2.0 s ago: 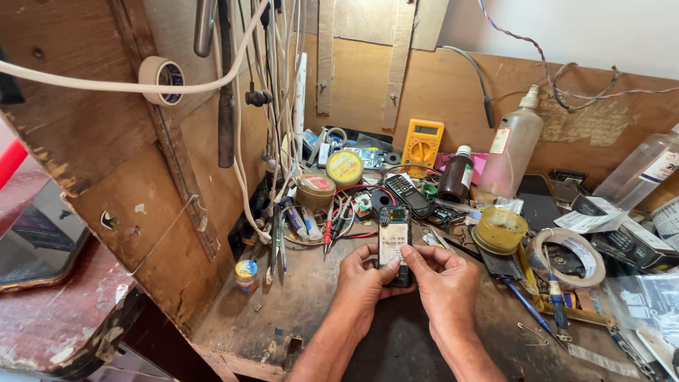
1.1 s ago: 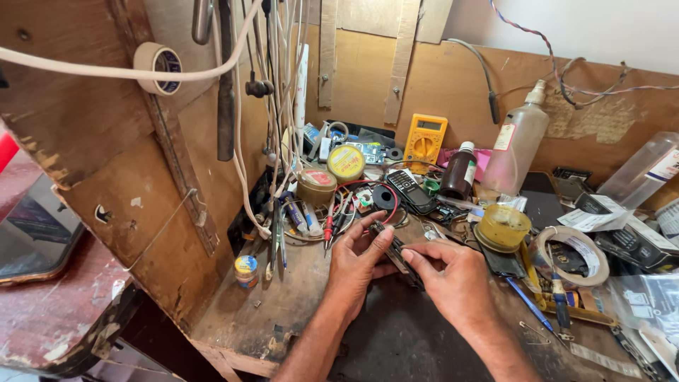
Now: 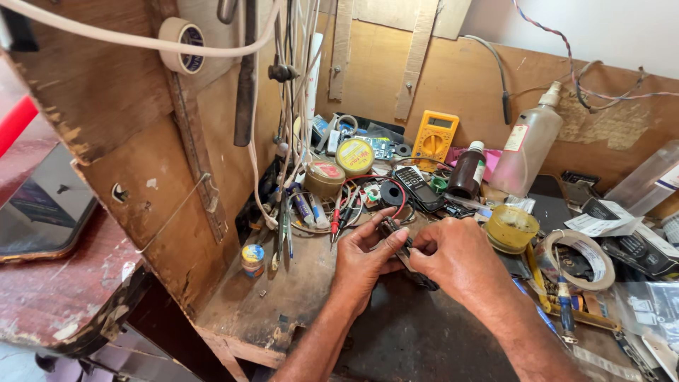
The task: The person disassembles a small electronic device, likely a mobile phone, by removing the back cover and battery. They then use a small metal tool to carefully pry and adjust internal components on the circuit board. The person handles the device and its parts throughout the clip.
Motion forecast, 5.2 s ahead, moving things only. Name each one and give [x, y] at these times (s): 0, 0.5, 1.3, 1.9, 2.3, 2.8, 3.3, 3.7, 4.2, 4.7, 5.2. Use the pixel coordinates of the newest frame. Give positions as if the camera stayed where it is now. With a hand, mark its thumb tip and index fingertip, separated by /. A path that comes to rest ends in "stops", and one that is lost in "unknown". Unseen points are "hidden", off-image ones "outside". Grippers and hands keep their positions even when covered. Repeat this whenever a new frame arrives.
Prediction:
black mobile phone with white-labelled battery: [405, 253] [403, 249] [404, 248] [408, 250] [400, 256] [402, 257] [410, 263] [414, 264] [411, 254] [410, 247] [408, 249]
left hand: [403, 234]/[397, 210] [399, 231]/[395, 215] [398, 232]/[394, 217] [391, 245]/[390, 229] [383, 250]/[387, 243] [386, 251]/[387, 243] [403, 270]/[407, 252] [406, 267]/[408, 251] [397, 248]/[393, 236] [399, 244]/[400, 238] [396, 244]/[402, 241]
right hand: [413, 252]/[417, 248] [411, 252]/[415, 249] [403, 257]/[412, 249] [414, 265]/[418, 251] [401, 265]/[409, 256] [405, 270]/[415, 257] [418, 274]/[428, 262] [419, 274]/[426, 260] [413, 263]/[422, 248] [421, 254]/[430, 230] [419, 261]/[420, 253]

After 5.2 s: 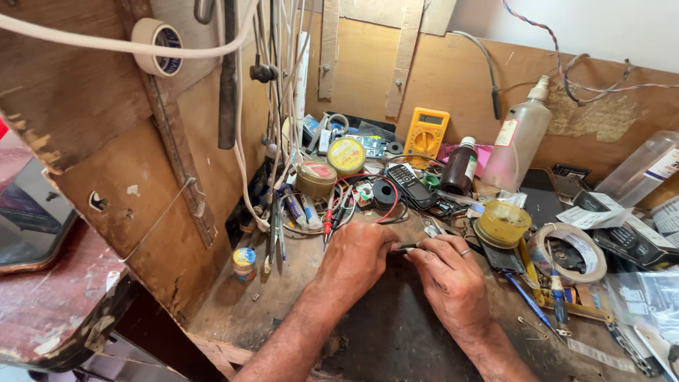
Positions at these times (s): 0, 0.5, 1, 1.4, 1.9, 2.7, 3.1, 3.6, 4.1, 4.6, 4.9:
black mobile phone with white-labelled battery: [402, 247] [401, 245] [400, 242] [399, 242] [395, 240] [396, 237] [400, 240] [399, 241] [397, 248] [395, 243] [389, 236]
left hand: [391, 242]/[396, 239] [391, 240]/[394, 238] [393, 233]/[396, 232] [393, 233]/[395, 233] [400, 250]/[397, 231] [396, 244]/[396, 230] [394, 247]/[399, 230] [392, 246]/[393, 240] [400, 258]/[391, 244] [401, 230]/[393, 213] [383, 220]/[367, 191]
right hand: [414, 258]/[414, 251] [413, 257]/[412, 246] [414, 253]/[411, 240] [411, 252]/[410, 239] [414, 248]/[410, 234] [411, 246]/[408, 234] [408, 247]/[411, 232] [407, 245]/[407, 232] [418, 248]/[416, 230] [411, 224]/[403, 196] [404, 242]/[404, 236]

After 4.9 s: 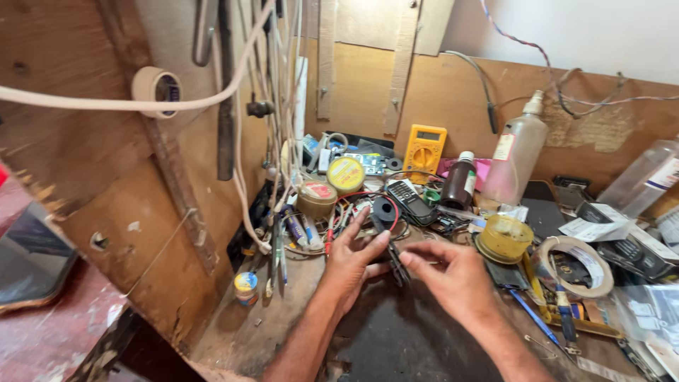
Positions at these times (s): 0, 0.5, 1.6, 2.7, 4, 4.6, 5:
left hand: [385, 237]/[369, 207] [394, 247]/[376, 208] [388, 252]/[372, 208] [381, 235]/[374, 207] [382, 237]/[370, 210] [381, 236]/[372, 212] [377, 234]/[370, 213]
right hand: [407, 259]/[407, 252] [408, 259]/[411, 250] [396, 265]/[398, 254] [396, 260]/[396, 249] [388, 259]/[399, 255] [387, 254]/[396, 242] [385, 254]/[393, 243]

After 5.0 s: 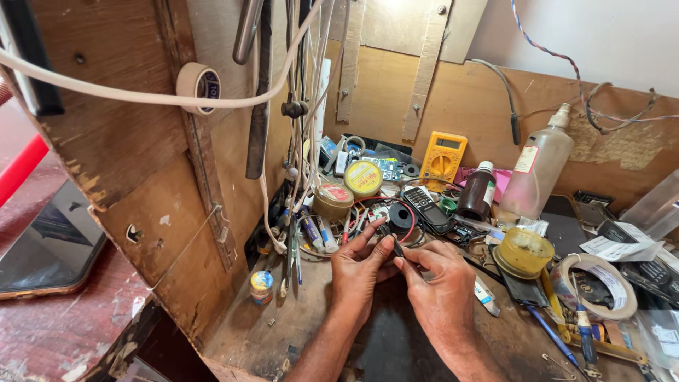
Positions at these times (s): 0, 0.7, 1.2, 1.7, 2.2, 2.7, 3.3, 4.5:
black mobile phone with white-labelled battery: [398, 248] [399, 254] [399, 252] [405, 252] [404, 255] [409, 257] [404, 248] [393, 241]
left hand: [390, 240]/[384, 219] [388, 239]/[382, 220] [388, 239]/[382, 214] [386, 237]/[391, 226] [375, 235]/[379, 225] [399, 252]/[391, 222] [390, 244]/[381, 220] [381, 240]/[365, 217]
right hand: [398, 261]/[406, 251] [399, 268]/[408, 258] [400, 270]/[408, 257] [401, 276]/[404, 262] [431, 257]/[439, 248] [427, 260]/[425, 255] [448, 261]/[433, 265] [426, 288]/[430, 266]

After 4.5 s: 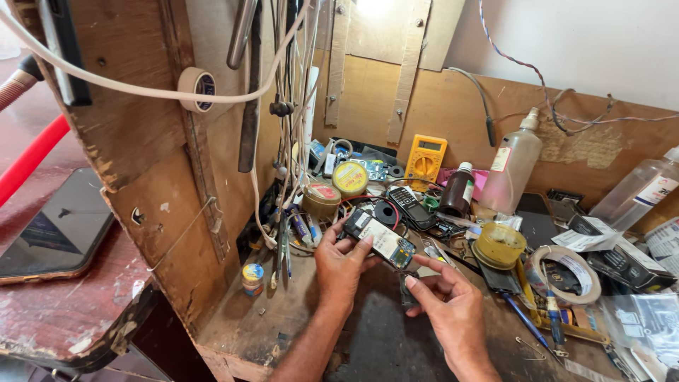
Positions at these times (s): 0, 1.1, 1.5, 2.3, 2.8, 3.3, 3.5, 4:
black mobile phone with white-labelled battery: [380, 239] [377, 239] [378, 240] [375, 253] [375, 267] [377, 265] [378, 265] [383, 267]
small black plastic phone cover piece: [408, 289] [409, 253] [408, 255] [406, 261] [405, 265] [404, 265] [403, 267] [402, 270]
left hand: [369, 238]/[353, 217] [370, 240]/[353, 219] [369, 240]/[350, 220] [368, 251]/[341, 234] [364, 269]/[358, 235] [385, 287]/[367, 232] [384, 289]/[375, 231] [380, 288]/[380, 225]
right hand: [411, 283]/[415, 262] [412, 256]/[416, 260] [413, 261]/[416, 253] [411, 263]/[411, 250] [412, 267]/[411, 254] stops

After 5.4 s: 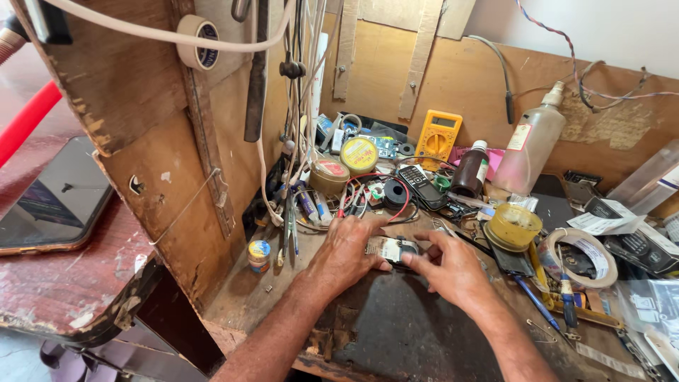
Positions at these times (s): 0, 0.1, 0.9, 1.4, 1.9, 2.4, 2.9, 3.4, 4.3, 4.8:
black mobile phone with white-labelled battery: [385, 248] [386, 249] [386, 251] [389, 249] [396, 265] [392, 276] [395, 274] [399, 273] stops
left hand: [387, 268]/[386, 219] [386, 268]/[386, 221] [387, 269]/[393, 222] [391, 268]/[384, 216] [406, 231]/[405, 233] [399, 238]/[396, 241] [406, 239]/[401, 239] [403, 242]/[403, 237] [401, 263]/[404, 238] [402, 261]/[403, 238]
right hand: [404, 257]/[416, 237] [405, 266]/[409, 244] [409, 273]/[408, 241] [418, 233]/[416, 238] [419, 240]/[415, 242] [422, 244]/[416, 246] [417, 242]/[417, 243] [417, 244]/[414, 230] [416, 250]/[411, 236] [415, 253]/[413, 239]

